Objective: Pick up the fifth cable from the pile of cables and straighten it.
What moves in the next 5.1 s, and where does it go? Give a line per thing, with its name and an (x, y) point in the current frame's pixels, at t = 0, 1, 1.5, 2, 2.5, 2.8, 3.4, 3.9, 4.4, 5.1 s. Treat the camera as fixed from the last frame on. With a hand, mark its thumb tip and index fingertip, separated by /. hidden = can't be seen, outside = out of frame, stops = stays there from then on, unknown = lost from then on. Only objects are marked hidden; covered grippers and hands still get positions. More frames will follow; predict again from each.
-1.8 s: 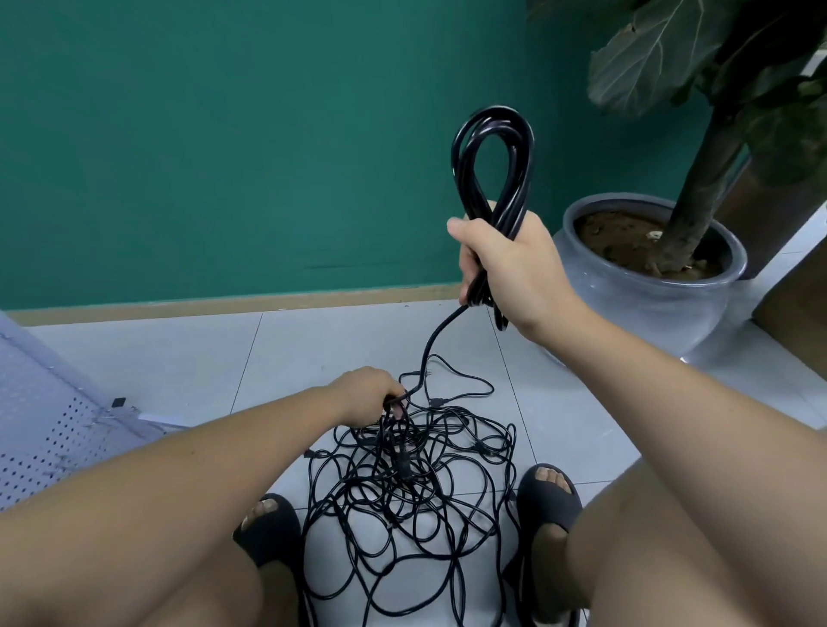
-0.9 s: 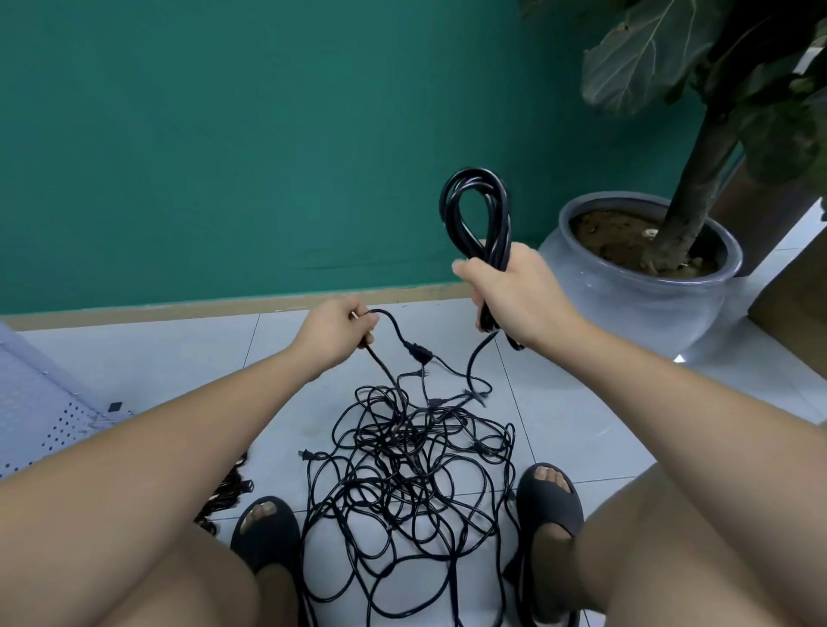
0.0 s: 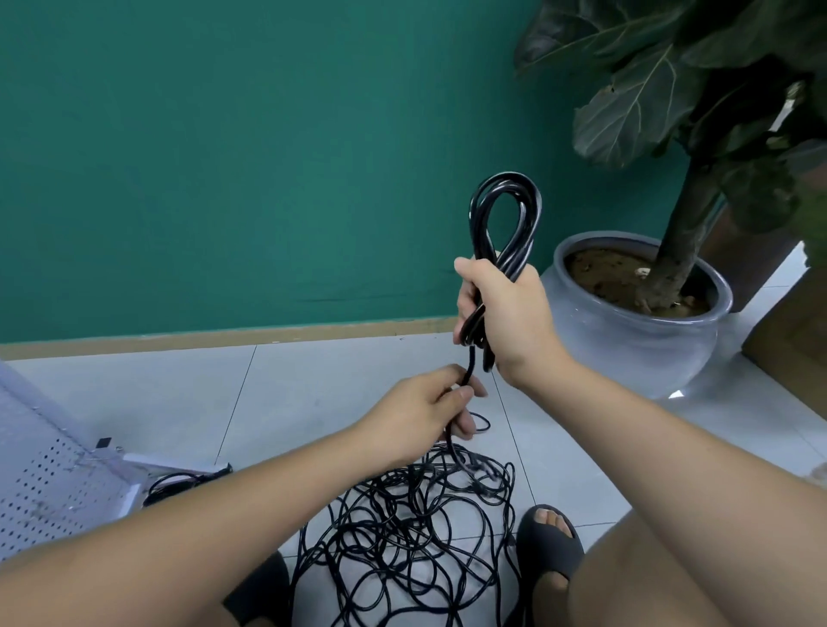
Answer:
long black power cable: (496, 269) (429, 313) (425, 348) (420, 330) (442, 308) (469, 294) (483, 280) (536, 249) (488, 274) (434, 314)
left hand: (462, 388)/(476, 395) (419, 298)/(383, 295) (411, 304)/(401, 285) (407, 253)/(408, 256) (382, 253)/(396, 272) (393, 332)/(398, 327) (390, 351)/(378, 351) (327, 367)/(331, 349) (415, 288)/(418, 278) (390, 211)/(400, 229)
right hand: (460, 267)/(473, 305) (387, 304)/(418, 364) (391, 355)/(446, 404) (372, 345)/(382, 342) (391, 293)/(401, 323) (428, 262)/(427, 292) (444, 249)/(445, 276) (504, 214)/(500, 236) (454, 242)/(456, 266) (386, 314)/(396, 311)

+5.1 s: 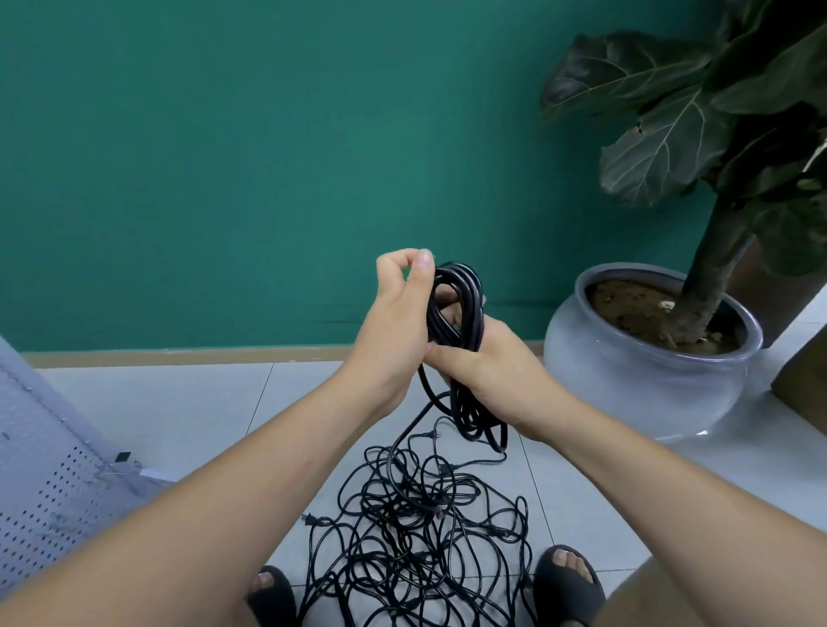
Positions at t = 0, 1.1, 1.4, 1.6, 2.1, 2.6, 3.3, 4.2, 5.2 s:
long black power cable: (465, 349) (489, 321) (500, 306) (498, 304) (565, 269) (466, 349) (456, 395) (436, 374) (471, 336)
left hand: (427, 248)/(433, 264) (428, 323)/(445, 323) (476, 384)/(455, 352) (482, 389)/(481, 382) (524, 449)/(532, 471) (473, 395)/(451, 389) (442, 345)/(423, 310) (436, 267)/(422, 294) (418, 266)/(454, 301)
right hand: (416, 347)/(429, 345) (443, 324)/(453, 341) (457, 302)/(458, 317) (453, 294)/(456, 316) (532, 247)/(547, 284) (428, 327)/(452, 363) (431, 412)/(450, 411) (408, 405)/(407, 393) (446, 354)/(463, 367)

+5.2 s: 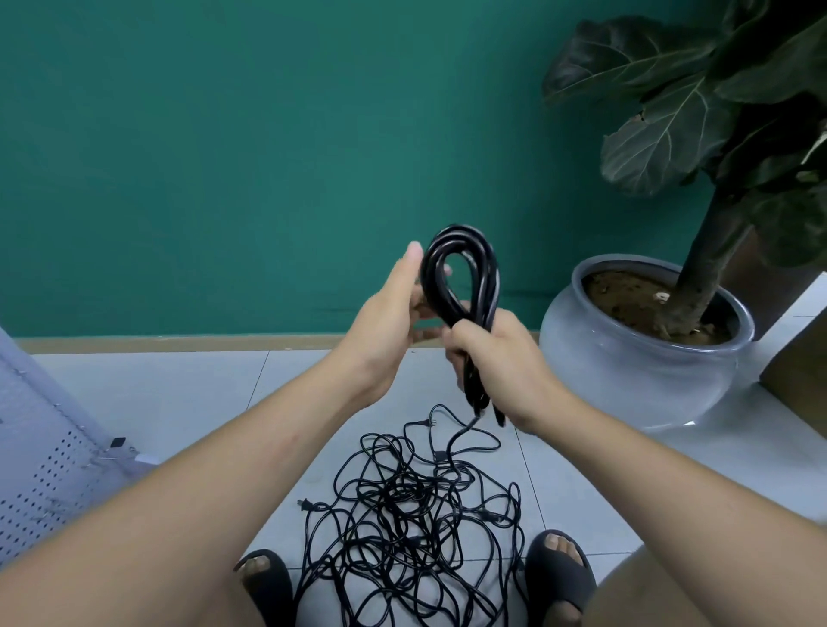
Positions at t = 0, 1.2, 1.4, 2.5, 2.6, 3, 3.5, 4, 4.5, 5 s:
long black power cable: (472, 321) (472, 325) (465, 339) (460, 336) (457, 334) (448, 338) (435, 347) (461, 317) (489, 306) (498, 303)
left hand: (420, 251)/(455, 287) (479, 353)/(447, 350) (456, 344)/(409, 329) (416, 231)/(459, 292) (457, 246)/(455, 281) (458, 249)/(444, 296) (451, 257)/(437, 255) (418, 234)/(443, 265) (460, 405)/(460, 399) (339, 391)/(328, 397)
right hand: (447, 338)/(464, 352) (458, 288)/(440, 377) (427, 314)/(442, 389) (447, 354)/(460, 372) (441, 351)/(455, 366) (430, 377)/(428, 370) (411, 376)/(412, 382) (436, 343)/(458, 352) (458, 329)/(479, 345) (468, 329)/(486, 342)

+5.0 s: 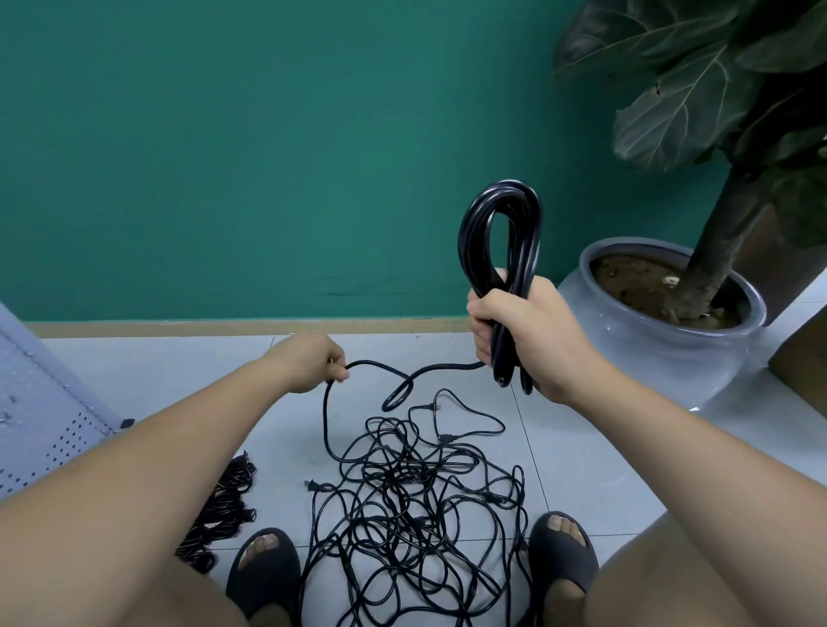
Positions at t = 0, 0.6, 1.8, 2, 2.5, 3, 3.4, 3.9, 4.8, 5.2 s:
long black power cable: (505, 284) (501, 282) (534, 253) (535, 249) (472, 292) (434, 341) (436, 350) (431, 325) (446, 333) (460, 318)
left hand: (344, 374)/(333, 379) (479, 409)/(489, 412) (496, 378)/(509, 401) (508, 392)/(520, 417) (480, 370)/(467, 379) (433, 301)/(430, 265) (450, 305)/(424, 232) (441, 247)/(418, 258) (466, 241)/(439, 248) (444, 209)/(442, 235)
right hand: (475, 309)/(494, 322) (469, 307)/(495, 320) (496, 269)/(505, 292) (504, 267)/(515, 284) (443, 303)/(469, 309) (399, 353)/(418, 343) (401, 370)/(429, 365) (409, 325)/(410, 319) (442, 385)/(411, 375) (453, 367)/(423, 345)

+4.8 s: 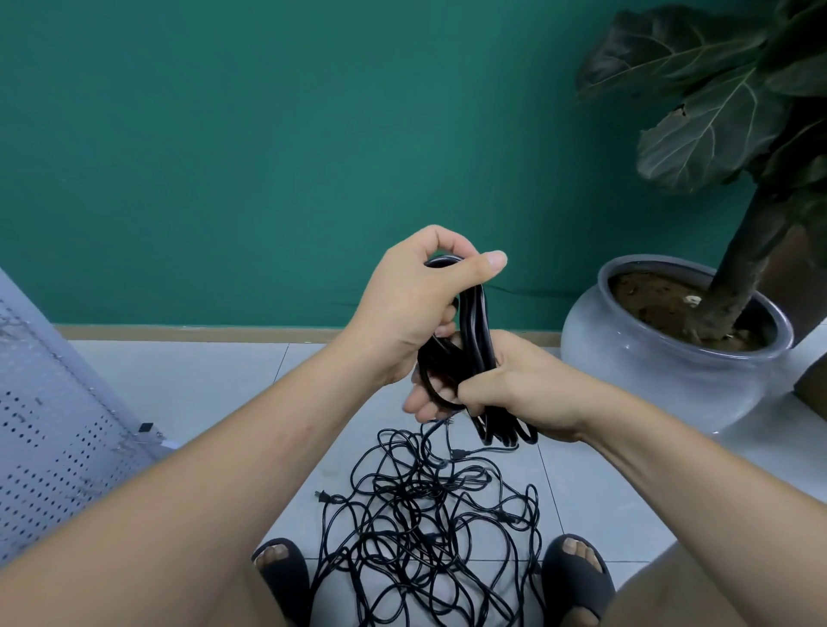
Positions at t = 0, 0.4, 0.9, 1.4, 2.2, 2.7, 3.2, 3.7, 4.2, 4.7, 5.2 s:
long black power cable: (472, 350) (486, 337) (524, 292) (541, 275) (475, 351) (466, 367) (470, 353) (476, 349) (478, 352) (481, 333) (541, 286)
left hand: (494, 260)/(467, 266) (474, 229)/(469, 253) (496, 378)/(504, 398) (536, 433)/(523, 449) (482, 299)/(464, 258) (482, 299)/(456, 268) (443, 243)/(449, 285) (480, 278)/(485, 270) (499, 230)/(461, 262) (512, 216)/(485, 240) (488, 382)/(511, 379)
right hand: (468, 403)/(436, 392) (478, 385)/(447, 362) (494, 321)/(477, 299) (516, 274)/(542, 294) (478, 301)/(460, 376) (451, 384)/(477, 380) (457, 378)/(488, 366) (458, 385)/(486, 366) (454, 395)/(443, 385) (446, 354)/(485, 356) (506, 306)/(524, 321)

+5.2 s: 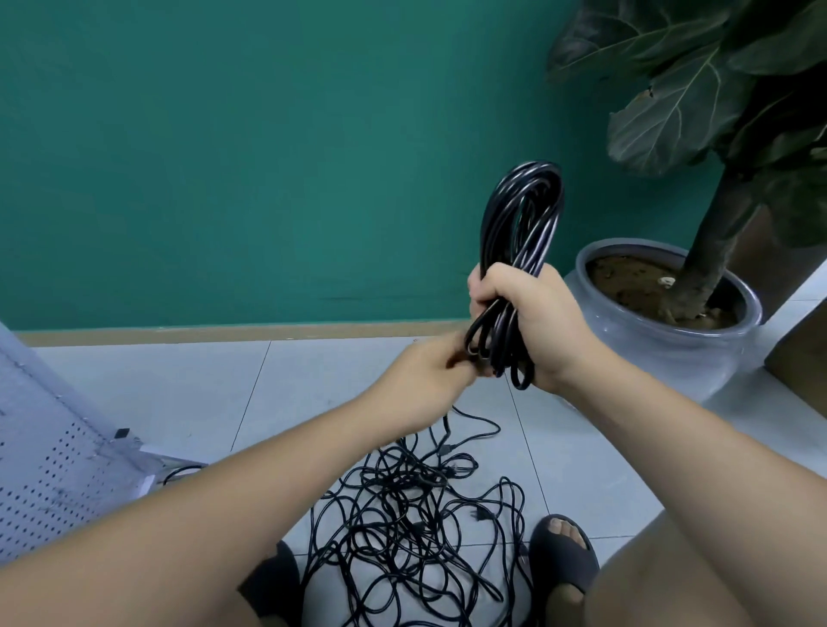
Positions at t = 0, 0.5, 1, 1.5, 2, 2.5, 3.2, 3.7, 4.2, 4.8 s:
long black power cable: (512, 271) (534, 249) (479, 325) (453, 350) (446, 352) (449, 340) (409, 302) (407, 286) (384, 264) (437, 331)
left hand: (464, 370)/(487, 366) (514, 394)/(512, 413) (482, 314)/(443, 317) (457, 311)/(411, 300) (454, 284)/(439, 270) (458, 247)/(433, 247) (415, 210)/(385, 212) (406, 203)/(375, 205) (363, 170)/(340, 179) (459, 250)/(432, 234)
right hand: (475, 293)/(495, 308) (496, 258)/(546, 278) (474, 263)/(457, 353) (441, 376)/(464, 377) (429, 383)/(454, 381) (412, 369)/(394, 332) (448, 433)/(446, 430) (394, 479)/(428, 481) (432, 458)/(434, 448) (384, 361)/(382, 338)

